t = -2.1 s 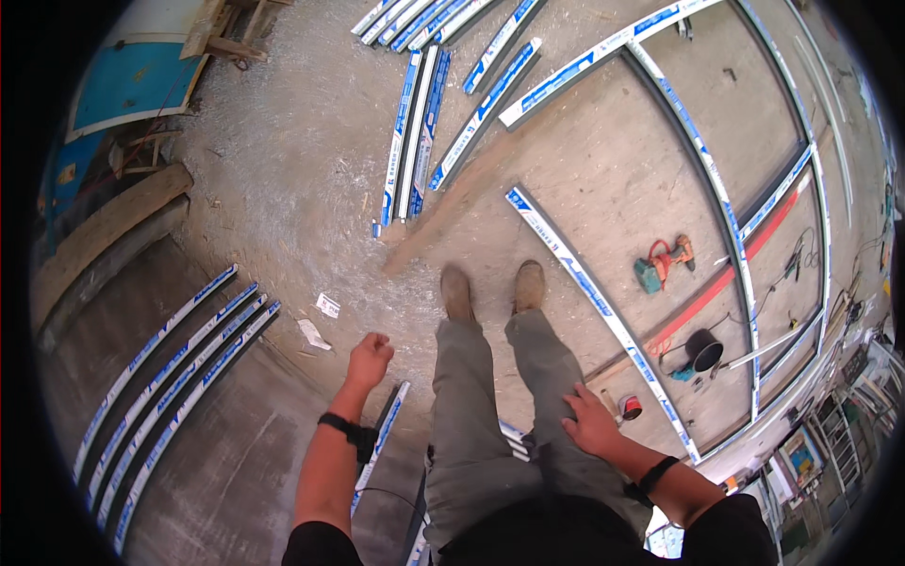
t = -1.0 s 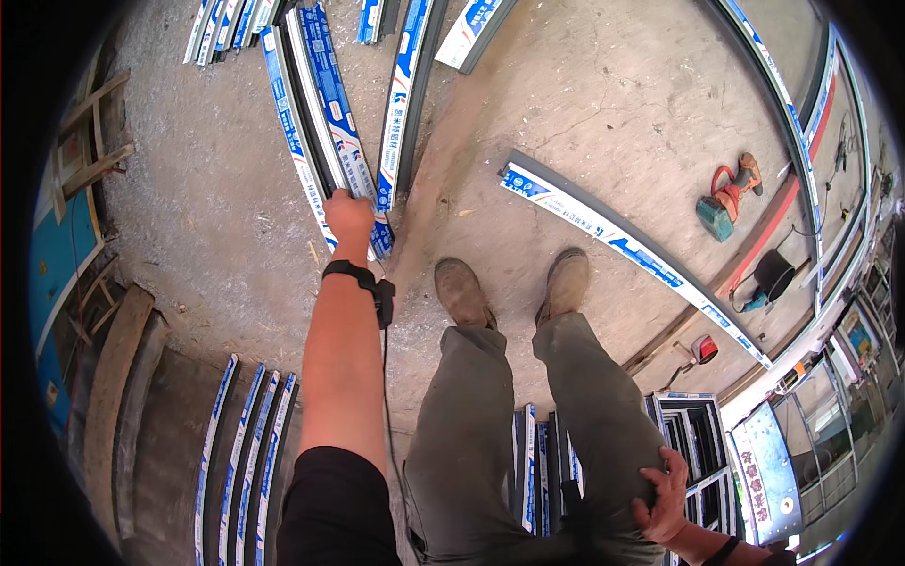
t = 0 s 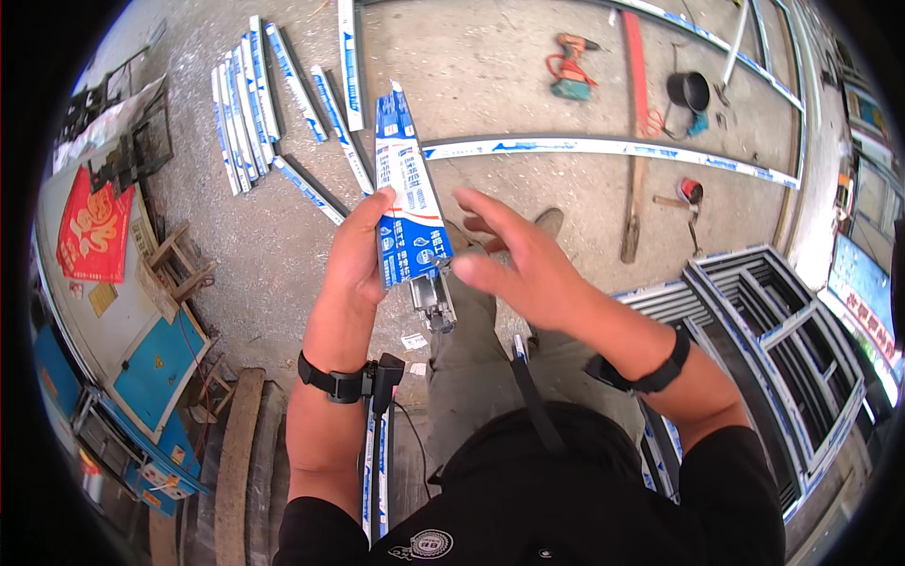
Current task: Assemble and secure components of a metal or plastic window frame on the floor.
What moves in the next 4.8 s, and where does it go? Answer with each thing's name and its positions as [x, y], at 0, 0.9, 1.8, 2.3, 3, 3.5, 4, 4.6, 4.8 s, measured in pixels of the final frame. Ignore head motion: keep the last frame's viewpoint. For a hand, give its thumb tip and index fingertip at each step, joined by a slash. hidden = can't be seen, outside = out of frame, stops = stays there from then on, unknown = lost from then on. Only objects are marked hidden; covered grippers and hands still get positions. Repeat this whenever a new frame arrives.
short aluminum profile with blue-white film: [407, 198] [760, 253] [794, 179] [798, 198] [807, 233] [825, 242] [826, 209] [767, 147] [744, 135]
left hand: [393, 187]/[416, 184] [701, 169]/[705, 194] [749, 113]/[742, 124] [764, 138]/[757, 141] [786, 172]/[783, 187] [771, 233]/[757, 253] [766, 240]/[752, 196] [733, 191]/[704, 163] [718, 173]/[690, 153]
right hand: [463, 270]/[473, 195] [765, 311]/[723, 256] [814, 229]/[787, 214] [809, 250]/[795, 257] [804, 291]/[797, 249] [824, 253]/[819, 239] [817, 205]/[805, 197] [735, 191]/[724, 174] [718, 184]/[707, 165]

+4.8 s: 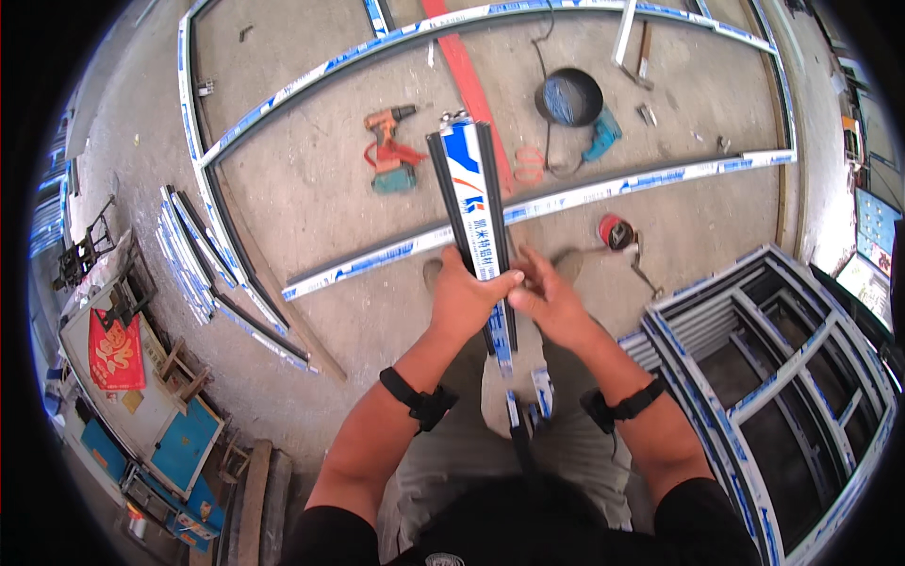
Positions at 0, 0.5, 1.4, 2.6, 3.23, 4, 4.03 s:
short aluminum profile with blue-white film: [478, 233] [453, 187] [445, 158] [404, 157] [408, 152] [435, 146] [435, 145]
orange and teal cordless drill: [390, 149] [390, 149] [385, 157] [389, 187] stops
left hand: [523, 274]/[478, 254] [450, 146]/[441, 166] [390, 205]/[374, 178] [393, 93]/[391, 88] [388, 87]/[393, 88] [451, 109]/[442, 100] [454, 111]/[445, 101]
right hand: [518, 297]/[531, 251] [466, 233]/[485, 186] [445, 174]/[465, 139] [421, 220]/[434, 172] [426, 228]/[439, 180] [451, 214]/[448, 197] [455, 213]/[450, 195]

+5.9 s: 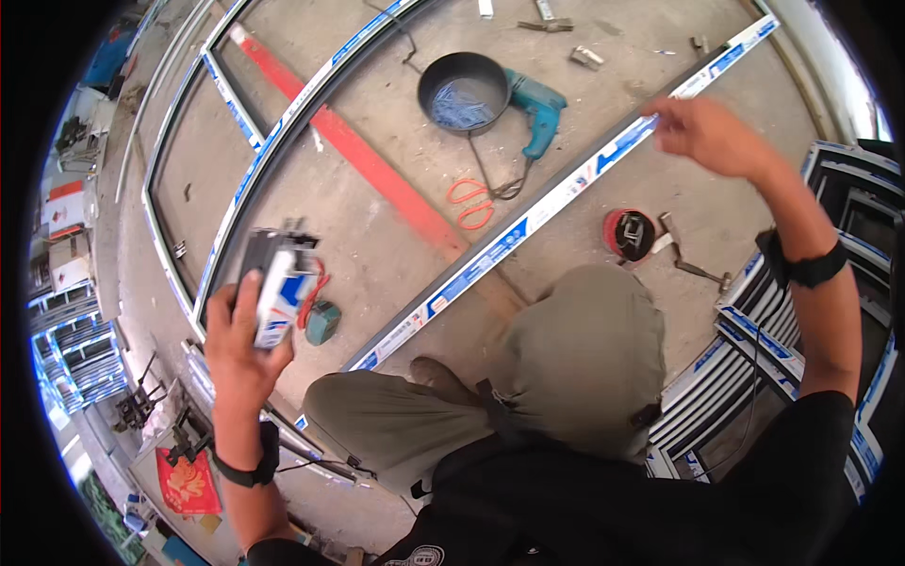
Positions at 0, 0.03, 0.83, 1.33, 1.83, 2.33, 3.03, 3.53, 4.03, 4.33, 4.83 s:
short aluminum profile with blue-white film: [280, 283] [288, 283] [350, 196] [397, 243] [409, 239] [437, 229] [470, 234] [470, 230] [481, 230] [484, 229] [493, 229]
small metal corner bracket: hidden hidden hidden hidden hidden [628, 221] hidden hidden [543, 168] [534, 178] [560, 175]
left hand: [283, 334]/[258, 272] [288, 332]/[266, 271] [354, 244]/[341, 181] [416, 216]/[373, 170] [424, 224]/[388, 171] [440, 247]/[441, 180] [462, 263]/[475, 201] [471, 264]/[476, 201] [478, 263]/[482, 201] [479, 264]/[486, 203] [482, 264]/[490, 202]
right hand: [669, 136]/[654, 106] [666, 160]/[653, 131] [623, 238]/[622, 226] [633, 237]/[634, 232] [635, 238]/[633, 233] [642, 228]/[636, 225] [622, 230]/[628, 221] [637, 234]/[641, 235] [543, 177]/[546, 163] [541, 181]/[550, 179] [554, 177]/[565, 174]

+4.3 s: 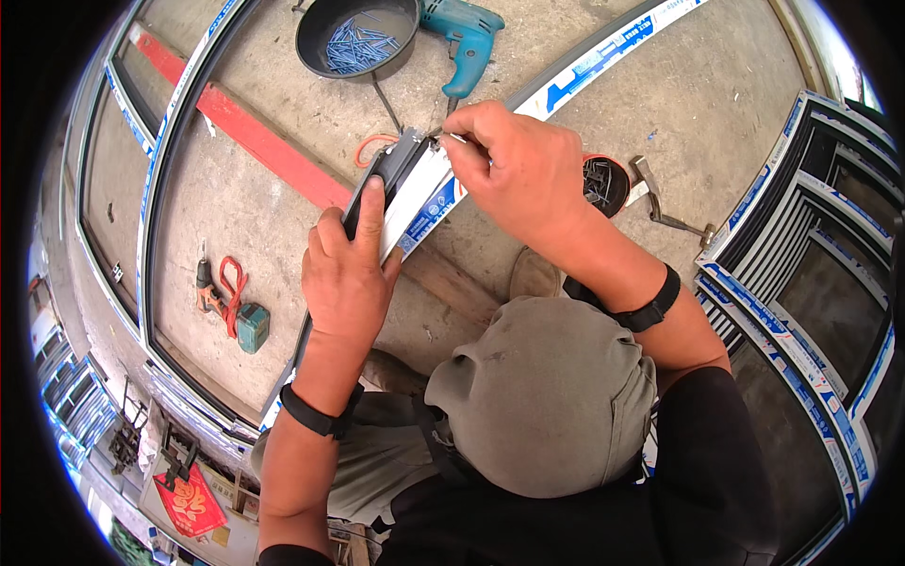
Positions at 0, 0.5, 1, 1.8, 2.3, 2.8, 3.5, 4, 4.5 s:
short aluminum profile with blue-white film: [389, 212] [401, 213] [408, 213] [396, 217] [382, 231] [355, 305] [336, 269] [252, 335] [246, 354]
small metal corner bracket: [443, 136] [486, 125] [471, 148] [437, 156] [417, 157] [459, 181] [386, 178] hidden hidden
left hand: [393, 257]/[383, 179] [397, 257]/[386, 178] [404, 264]/[408, 181] [406, 269]/[383, 180] [384, 279]/[376, 197] [401, 289]/[404, 212] [364, 290]/[317, 220] [186, 271]/[170, 255] [142, 276]/[149, 272]
right hand: [454, 140]/[468, 134] [477, 129]/[494, 123] [476, 147]/[488, 141] [452, 178]/[450, 150] [421, 185]/[426, 147] [462, 193]/[474, 184] [387, 153]/[395, 157] [351, 210]/[358, 203] [421, 182]/[416, 171]

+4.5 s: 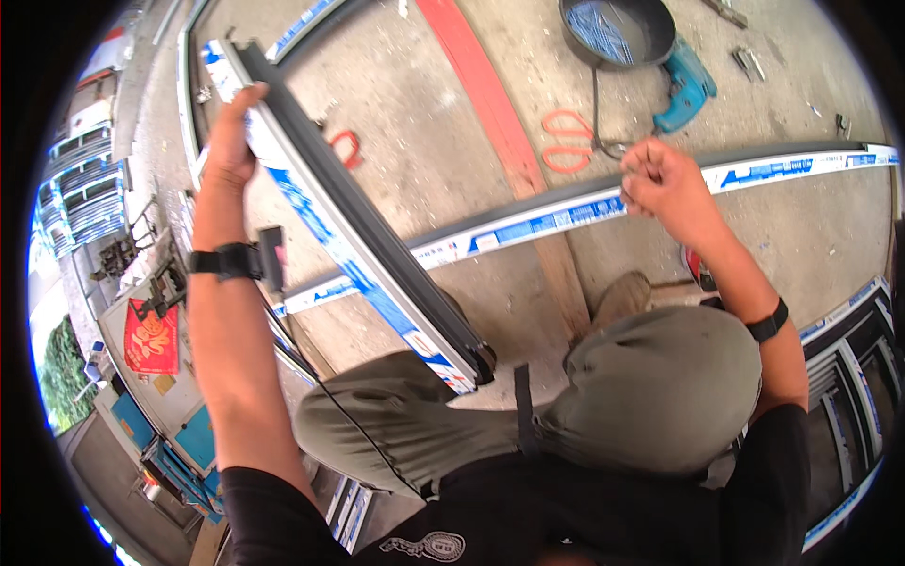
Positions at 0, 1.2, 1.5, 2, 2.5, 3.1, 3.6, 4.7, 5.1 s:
short aluminum profile with blue-white film: [339, 226] [514, 143] [531, 167] [529, 161] [528, 174] [525, 198] [520, 218] [533, 244] [530, 237]
small metal corner bracket: hidden [633, 97] [629, 130] [627, 112] [617, 111] [597, 143] [581, 179] [585, 206] [584, 197]
left hand: [271, 86]/[278, 88] [513, 221]/[498, 109] [527, 235]/[520, 139] [520, 225]/[522, 126] [523, 232]/[534, 137] [523, 237]/[534, 155] [517, 250]/[538, 182] [572, 215]/[542, 183] [575, 212]/[549, 187]
right hand: [631, 181]/[630, 169] [647, 79]/[656, 69] [640, 119]/[661, 108] [642, 103]/[671, 100] [633, 108]/[654, 110] [601, 157]/[607, 141] [587, 189]/[594, 178] [592, 212]/[598, 207] [589, 208]/[598, 199]

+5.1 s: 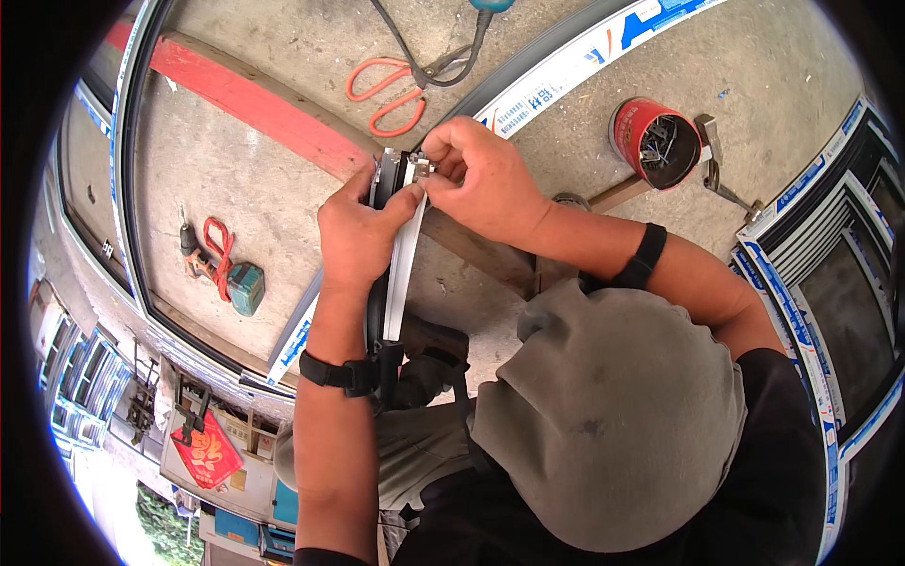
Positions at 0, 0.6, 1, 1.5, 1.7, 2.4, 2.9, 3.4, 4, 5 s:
short aluminum profile with blue-white film: [393, 248] [388, 227] [383, 232] [386, 229] [387, 229] [388, 229] [388, 220] [380, 237] [342, 288] [350, 282]
small metal corner bracket: [423, 168] [456, 184] [453, 180] [458, 179] [456, 178] [456, 181] [453, 185] [462, 183] [478, 179] [468, 187]
red can of hardware: [656, 141] [656, 141] [656, 141] [656, 141] [656, 141] [656, 141] [656, 141] [660, 136] [614, 125] [602, 128]
left hand: [426, 190]/[391, 169] [440, 197]/[407, 153] [442, 195]/[416, 156] [444, 196]/[414, 153] [448, 197]/[416, 154] [450, 197]/[418, 153] [446, 195]/[419, 152] [454, 193]/[426, 150] [472, 188]/[442, 153] [468, 206]/[436, 151]
right hand: [438, 177]/[443, 160] [468, 189]/[475, 176] [458, 192]/[479, 169] [457, 195]/[483, 176] [470, 192]/[485, 182] [467, 196]/[483, 183] [469, 199]/[479, 186] [639, 152]/[654, 150] [633, 133]/[626, 117] [613, 135]/[612, 124]

